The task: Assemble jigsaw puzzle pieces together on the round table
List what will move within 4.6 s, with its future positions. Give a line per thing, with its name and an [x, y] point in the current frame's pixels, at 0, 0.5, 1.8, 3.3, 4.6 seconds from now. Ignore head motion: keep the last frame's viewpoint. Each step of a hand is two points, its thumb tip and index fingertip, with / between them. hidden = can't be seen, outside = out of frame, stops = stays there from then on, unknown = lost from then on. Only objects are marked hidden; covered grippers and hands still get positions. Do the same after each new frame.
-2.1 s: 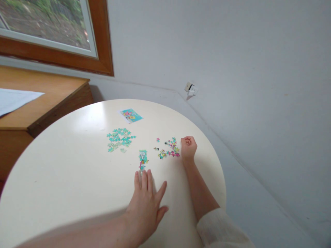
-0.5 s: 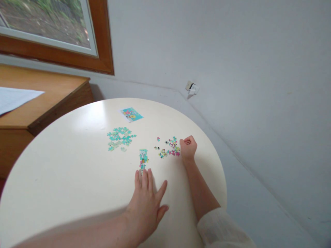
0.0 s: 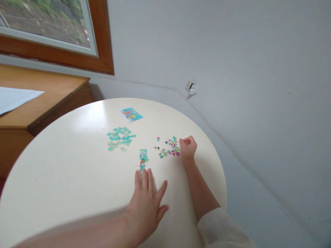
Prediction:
right hand: [181, 140]/[184, 142] [179, 136]/[184, 142] [178, 136]/[184, 145] [179, 140]/[180, 139] [176, 143]/[175, 143]

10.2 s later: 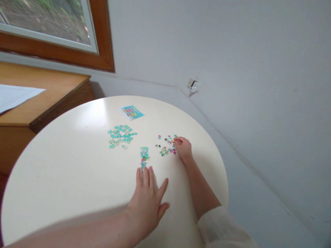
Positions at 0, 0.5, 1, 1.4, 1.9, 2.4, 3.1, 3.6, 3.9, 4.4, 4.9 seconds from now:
right hand: [176, 142]/[173, 141] [176, 142]/[173, 141] [176, 142]/[173, 141] [172, 140]/[169, 140] [167, 146]/[164, 148] [167, 144]/[167, 145] [171, 144]/[172, 144] [172, 142]/[174, 142] [172, 141]/[173, 142] stops

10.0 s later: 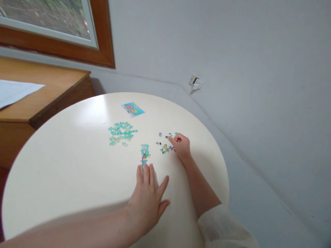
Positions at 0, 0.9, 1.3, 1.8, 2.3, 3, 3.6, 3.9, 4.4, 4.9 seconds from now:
right hand: [169, 137]/[177, 143] [170, 137]/[173, 138] [172, 136]/[173, 137] [174, 137]/[175, 138] [175, 138]/[176, 138] [173, 138]/[168, 135] [174, 140]/[171, 135] [174, 140]/[172, 134] [173, 140]/[174, 133] [182, 136]/[182, 130]

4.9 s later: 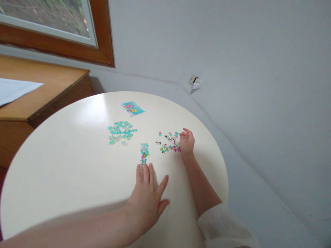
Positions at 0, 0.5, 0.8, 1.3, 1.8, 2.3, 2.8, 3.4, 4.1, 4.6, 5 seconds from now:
right hand: [182, 136]/[182, 129] [187, 137]/[190, 131] [186, 136]/[190, 132] [186, 135]/[189, 133] [185, 135]/[187, 131] [185, 134]/[187, 129] [184, 134]/[185, 129] [182, 134]/[183, 128] [174, 142]/[168, 141] [167, 151]/[161, 147] [164, 152]/[161, 149]

